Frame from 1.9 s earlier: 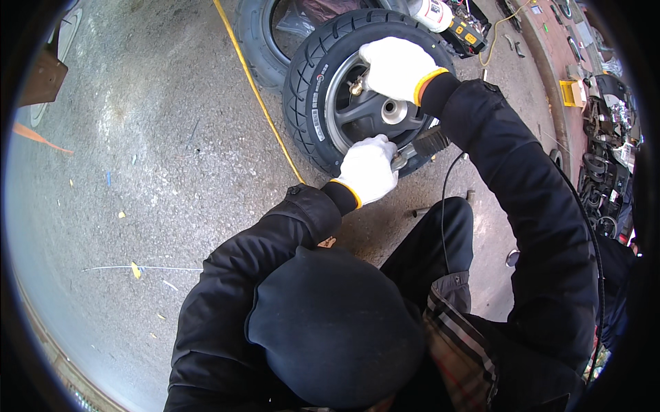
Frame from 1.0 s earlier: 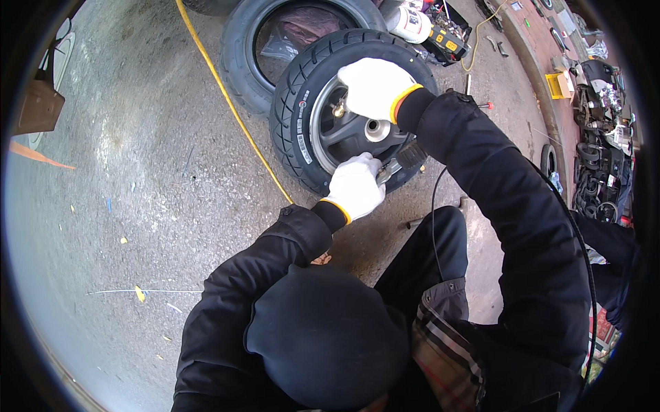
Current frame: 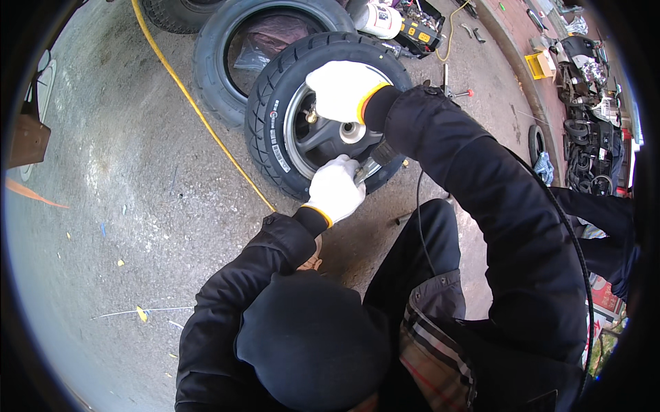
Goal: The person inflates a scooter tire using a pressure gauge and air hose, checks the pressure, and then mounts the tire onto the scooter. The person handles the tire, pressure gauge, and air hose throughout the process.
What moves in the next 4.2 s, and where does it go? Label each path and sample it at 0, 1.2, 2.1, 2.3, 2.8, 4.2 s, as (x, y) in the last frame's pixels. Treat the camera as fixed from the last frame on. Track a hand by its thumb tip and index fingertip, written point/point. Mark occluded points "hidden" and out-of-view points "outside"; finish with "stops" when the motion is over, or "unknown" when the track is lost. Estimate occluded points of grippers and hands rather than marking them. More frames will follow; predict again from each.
yellow air hose: (196, 111) (204, 117) (204, 123) (205, 124) (201, 134) (202, 137)

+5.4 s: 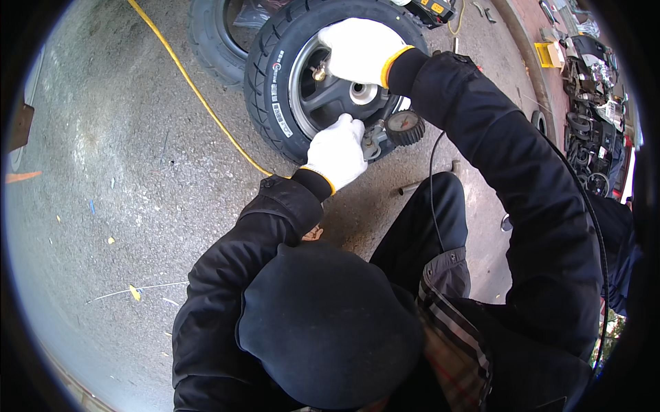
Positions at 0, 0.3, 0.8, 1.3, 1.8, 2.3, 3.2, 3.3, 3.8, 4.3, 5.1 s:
tire inflator with pressure gauge: (387, 134) (387, 135) (387, 134) (380, 136) (380, 160) (386, 147) (388, 143) stops
yellow air hose: (196, 93) (197, 93) (198, 94) (193, 104) (193, 108) (143, 147) (165, 125) (159, 127) (182, 114) (169, 113) (174, 111)
left hand: (359, 152)/(355, 137) (357, 148)/(356, 138) (357, 146)/(356, 138) (362, 163)/(349, 128) (359, 189)/(362, 191) (378, 176)/(373, 179) (390, 170)/(370, 174) (388, 176)/(363, 158) (371, 171)/(350, 155) stops

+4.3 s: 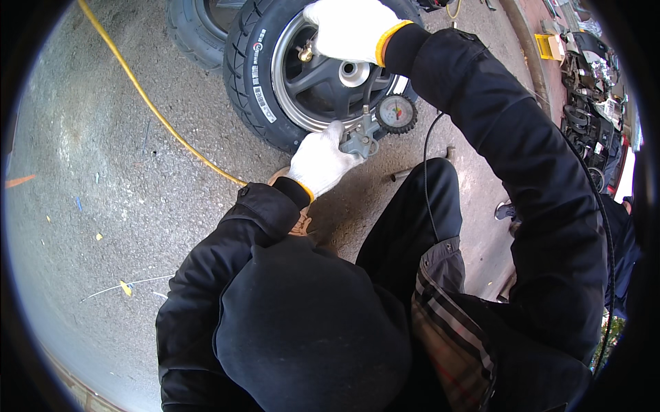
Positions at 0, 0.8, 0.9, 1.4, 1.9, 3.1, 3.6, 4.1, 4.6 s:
left hand: (361, 156)/(337, 142) (361, 155)/(337, 142) (359, 156)/(338, 142) (361, 155)/(338, 141) (362, 156)/(338, 142) (378, 143)/(342, 109) (373, 134)/(349, 113) (378, 139)/(347, 114) (378, 174)/(348, 117)
right hand: (312, 38)/(316, 26) (316, 39)/(324, 35) (315, 40)/(321, 35) (313, 38)/(316, 26) (318, 37)/(325, 36) (315, 40)/(325, 35) (317, 37)/(324, 32) (317, 37)/(323, 32) (322, 72)/(325, 60)

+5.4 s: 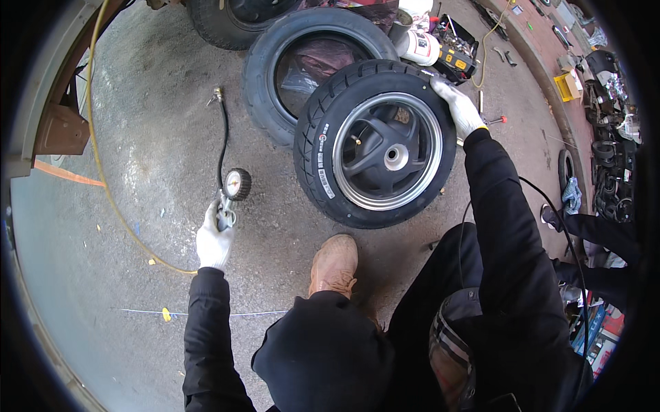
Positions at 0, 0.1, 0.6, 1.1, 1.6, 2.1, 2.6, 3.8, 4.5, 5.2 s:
scooter wheel with black tire: (376, 144) (376, 144) (378, 158) (358, 165) (354, 223) hidden hidden hidden hidden outside
tire inflator with pressure gauge: (232, 196) (237, 190) (255, 176) (255, 176) (255, 176) (255, 176) hidden hidden hidden hidden
yellow air hose: (101, 170) (121, 165) (89, 125) (89, 125) (89, 125) (89, 125) (89, 125) hidden hidden hidden
left hand: (228, 224)/(214, 203) (234, 215)/(216, 195) (350, 137)/(339, 79) (302, 180)/(275, 121) (313, 232)/(330, 230) unknown
right hand: (443, 76)/(439, 78) (444, 82)/(434, 85) (476, 136)/(468, 117) (410, 229)/(427, 152) (368, 305)/(377, 232) unknown

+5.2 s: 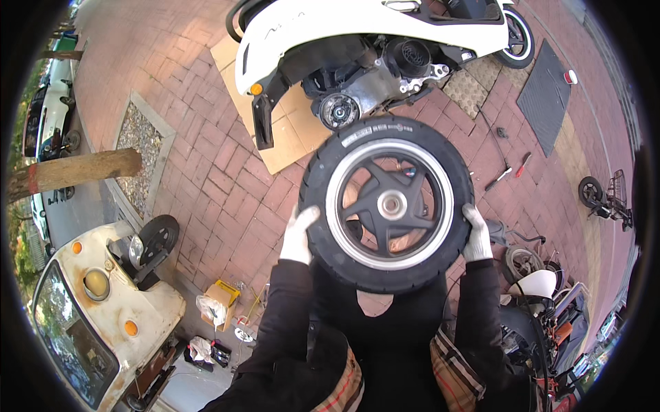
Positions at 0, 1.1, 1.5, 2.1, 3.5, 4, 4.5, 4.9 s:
scooter wheel with black tire: (388, 204) (339, 105) (337, 110) stops
left hand: (314, 211)/(310, 195) (280, 109)/(280, 103) (280, 112)/(278, 107) (278, 112)/(278, 108) (279, 120)/(278, 117) (284, 115)/(279, 115) (288, 117)/(284, 117) (284, 116)/(278, 116)
right hand: (465, 207)/(462, 202) (401, 109)/(395, 103) (400, 116)/(395, 109) (396, 120)/(393, 114) (393, 118)/(391, 112) (387, 120)/(393, 113) (383, 132)/(385, 122) (429, 130)/(428, 128)

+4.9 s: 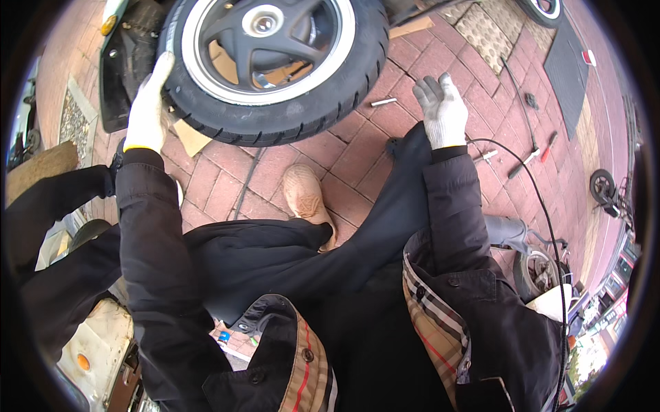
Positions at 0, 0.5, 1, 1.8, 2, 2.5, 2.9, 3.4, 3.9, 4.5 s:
scooter wheel with black tire: (270, 43) (257, 48) (245, 47) (270, 39) stops
small metal washer: hidden hidden hidden (430, 148) (414, 131) (372, 91) (332, 59) (308, 55) (304, 58) (291, 31)
left hand: (167, 57)/(173, 62) (160, 75)/(174, 80) (154, 75)/(165, 78) (161, 91)/(141, 80) (166, 81)/(143, 58) (254, 98)/(239, 68) (313, 77)/(312, 61) (268, 60)/(280, 36) (272, 49)/(276, 33) (223, 35)/(222, 23)
right hand: (446, 75)/(438, 74) (548, 170)/(546, 169) (498, 156)/(511, 153) (442, 128)/(444, 124) (428, 132)/(430, 127) (470, 101)/(472, 99) (357, 59)/(345, 46) (314, 61)/(307, 42) (305, 40)/(298, 36) (278, 13)/(279, 9)

